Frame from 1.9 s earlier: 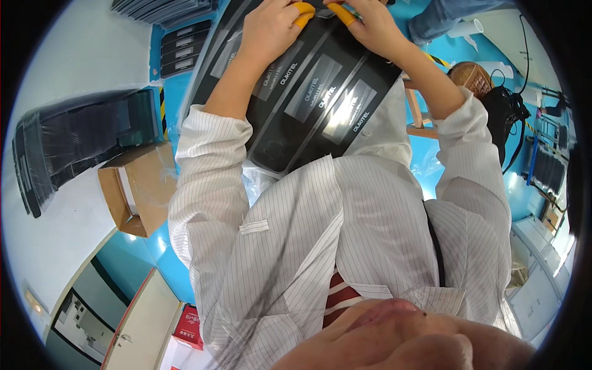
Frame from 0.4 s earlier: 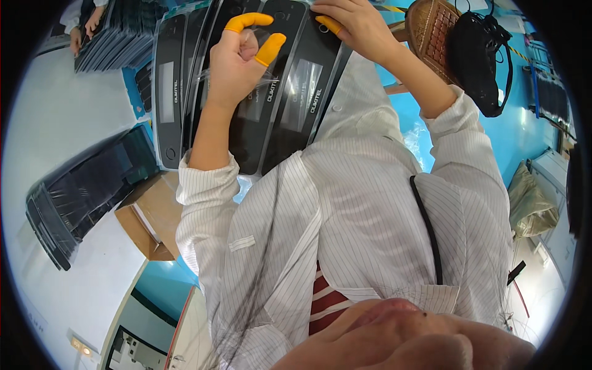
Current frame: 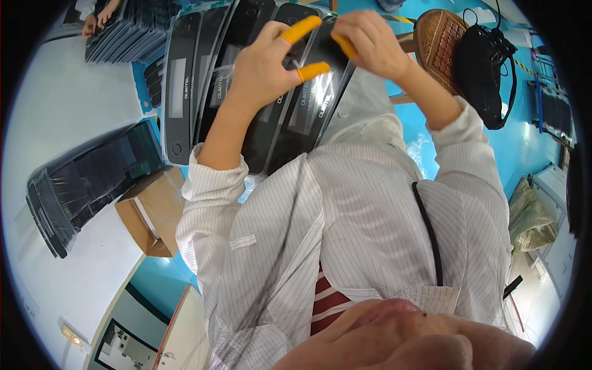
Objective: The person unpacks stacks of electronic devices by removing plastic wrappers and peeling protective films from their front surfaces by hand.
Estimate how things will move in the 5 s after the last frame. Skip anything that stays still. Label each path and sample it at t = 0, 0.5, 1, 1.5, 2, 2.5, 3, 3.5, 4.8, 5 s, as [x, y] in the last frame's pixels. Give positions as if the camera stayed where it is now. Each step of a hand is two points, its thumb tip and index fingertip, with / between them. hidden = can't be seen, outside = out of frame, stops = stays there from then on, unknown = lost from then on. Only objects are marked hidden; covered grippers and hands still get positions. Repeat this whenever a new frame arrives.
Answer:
sheet of four black panels: [264, 81] [262, 88] [261, 80] outside outside outside outside hidden hidden hidden
sheet of four black panels: hidden hidden hidden [253, 82] [253, 82] [248, 78] [247, 82] [236, 86] stops
clear protective film: [268, 74] [277, 71] [286, 37] [182, 207] hidden hidden hidden hidden hidden hidden
clear protective film: hidden hidden hidden hidden hidden hidden hidden [220, 96] [254, 68] [257, 64]
left hand: [305, 65]/[294, 39] [308, 62]/[293, 47] [288, 48]/[277, 35] [196, 210]/[198, 211] [268, 233]/[270, 237] [178, 25]/[170, 18] [183, 25]/[181, 21] [221, 83]/[209, 76] [270, 65]/[254, 34] [268, 64]/[254, 41]
right hand: [338, 37]/[328, 29] [343, 38]/[333, 27] [328, 19]/[309, 23] unknown

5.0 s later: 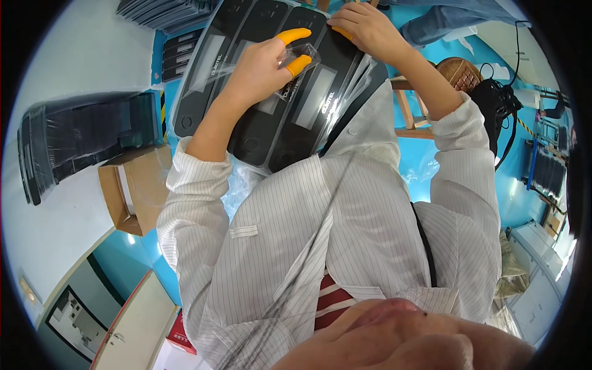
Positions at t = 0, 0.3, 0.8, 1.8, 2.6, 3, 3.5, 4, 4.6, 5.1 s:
sheet of four black panels: [264, 81] [267, 85] [287, 80] outside outside outside outside hidden hidden hidden
sheet of four black panels: hidden hidden hidden [285, 91] [273, 80] [272, 81] [274, 86] [267, 86] [265, 80] [276, 82]
clear protective film: [289, 63] [296, 54] [298, 53] [227, 211] hidden hidden hidden hidden hidden hidden
clear protective film: hidden hidden hidden hidden hidden hidden hidden [242, 62] [265, 49] [292, 57]
left hand: [301, 65]/[295, 41] [308, 64]/[289, 56] [305, 52]/[302, 36] [247, 224]/[248, 220] [199, 213]/[193, 207] [200, 33]/[198, 19] [237, 4]/outside [264, 68]/[262, 57] [303, 51]/[297, 29] [310, 64]/[293, 55]
right hand: [340, 30]/[340, 22] [347, 37]/[335, 28] [353, 54]/[346, 55] outside [274, 10]/[276, 4] [281, 12]/[268, 4] [286, 16]/[272, 4] [303, 35]/[293, 23] [317, 36]/[303, 26] [351, 44]/[346, 33]

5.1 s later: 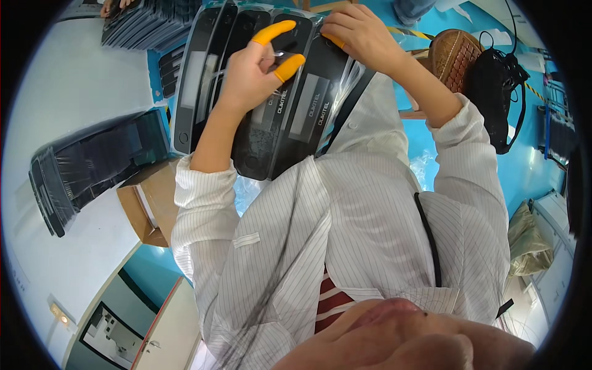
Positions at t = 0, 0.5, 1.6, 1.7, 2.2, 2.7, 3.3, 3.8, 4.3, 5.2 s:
sheet of four black panels: [264, 91] [272, 66] outside outside outside outside outside outside hidden hidden
clear protective film: [273, 63] [300, 18] hidden hidden hidden hidden hidden hidden hidden hidden
clear protective film: hidden hidden hidden hidden hidden hidden [228, 64] [219, 73] [218, 68] [228, 91]
left hand: [293, 67]/[274, 61] [294, 39]/[292, 27] [213, 225]/[214, 224] [201, 214]/[199, 216] [209, 21]/[206, 14] [223, 34]/[218, 28] [209, 24]/[212, 17] [252, 61]/[255, 60] [243, 44]/[236, 43] [261, 86]/[255, 68]
right hand: [332, 36]/[323, 26] [332, 10]/[312, 19] outside outside [253, 15]/[237, 11] [243, 13]/[242, 7] [242, 51]/[233, 49] [218, 5]/outside outside [283, 28]/[267, 24]

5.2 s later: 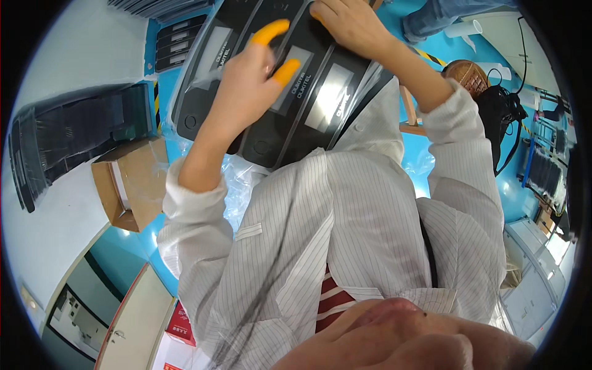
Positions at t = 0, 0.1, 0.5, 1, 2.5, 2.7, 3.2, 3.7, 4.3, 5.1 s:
sheet of four black panels: [273, 74] [275, 76] [276, 75] [306, 74] outside outside outside outside stops
sheet of four black panels: hidden hidden hidden hidden [268, 72] [268, 72] [268, 72] [268, 72] [270, 73] [281, 74]
clear protective film: [250, 69] [267, 67] [288, 80] [315, 63] hidden hidden hidden hidden hidden hidden
left hand: [288, 72]/[285, 52] [304, 69]/[302, 49] [316, 82]/[310, 66] [314, 60]/[316, 50] [228, 221]/[227, 221] [221, 228]/[220, 228] [224, 231]/[222, 230] [230, 218]/[229, 215] [209, 194]/[211, 185] [338, 48]/[340, 36]
right hand: [322, 20]/[309, 12] [325, 55]/[310, 47] [357, 35]/[356, 24] [364, 62]/[355, 55] outside outside outside outside [368, 32]/[355, 17] [367, 97]/[363, 84]

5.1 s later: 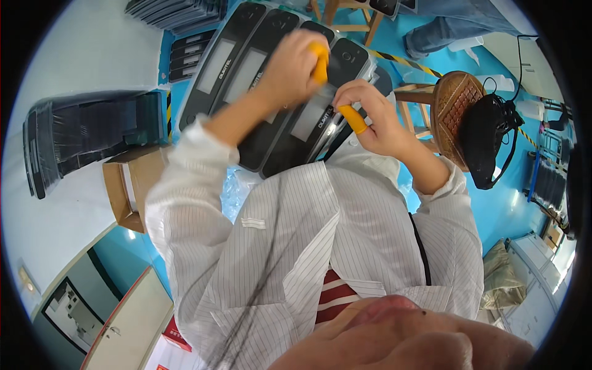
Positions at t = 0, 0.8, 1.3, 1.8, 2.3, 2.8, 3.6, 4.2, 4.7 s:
sheet of four black panels: [273, 91] [270, 86] [273, 84] [272, 85] [252, 95] [259, 78] outside outside outside
clear protective film: [322, 92] [285, 81] [282, 81] [284, 77] [281, 76] [228, 129] hidden hidden hidden
left hand: [324, 65]/[326, 54] [292, 64]/[277, 46] [292, 65]/[279, 66] [291, 62]/[276, 64] [284, 63]/[271, 53] [191, 102]/[207, 104] [263, 212]/[255, 210] [205, 51]/[202, 39] [244, 11]/[243, 9]
right hand: [352, 110]/[344, 98] [284, 19]/[277, 13] [256, 3]/[240, 0] [259, 4]/[248, 0] [297, 57]/[288, 52] [339, 60]/[340, 55] outside [306, 3]/outside [282, 19]/[282, 14]

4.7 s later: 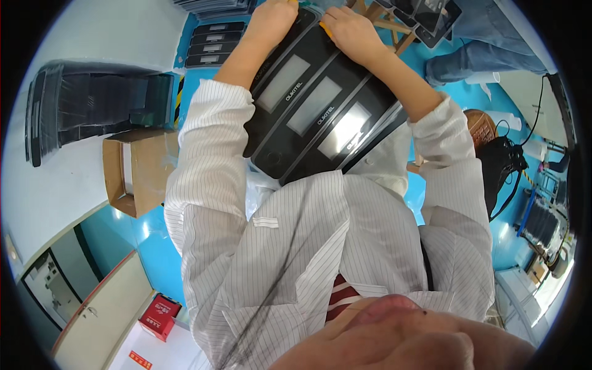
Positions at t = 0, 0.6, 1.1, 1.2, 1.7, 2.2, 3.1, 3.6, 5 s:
sheet of four black panels: [301, 92] [300, 94] [295, 98] [296, 98] [297, 97] [304, 101] [308, 99] [313, 103] outside
clear protective film: hidden hidden [284, 70] [288, 64] [301, 76] [305, 76] [300, 113] [313, 115] hidden
left hand: [288, 10]/[288, 8] [315, 25]/[314, 23] [327, 79]/[322, 69] [330, 69]/[324, 56] [347, 91]/[337, 83] [342, 82]/[340, 73] [328, 132]/[322, 126] [359, 130]/[359, 120] [251, 228]/[250, 227]
right hand: [327, 28]/[328, 22] [356, 48]/[356, 46] [363, 71]/[360, 61] [364, 81]/[359, 69] [345, 42]/[355, 37] [352, 42]/[358, 41] [401, 92]/[391, 73] [381, 130]/[379, 121] outside

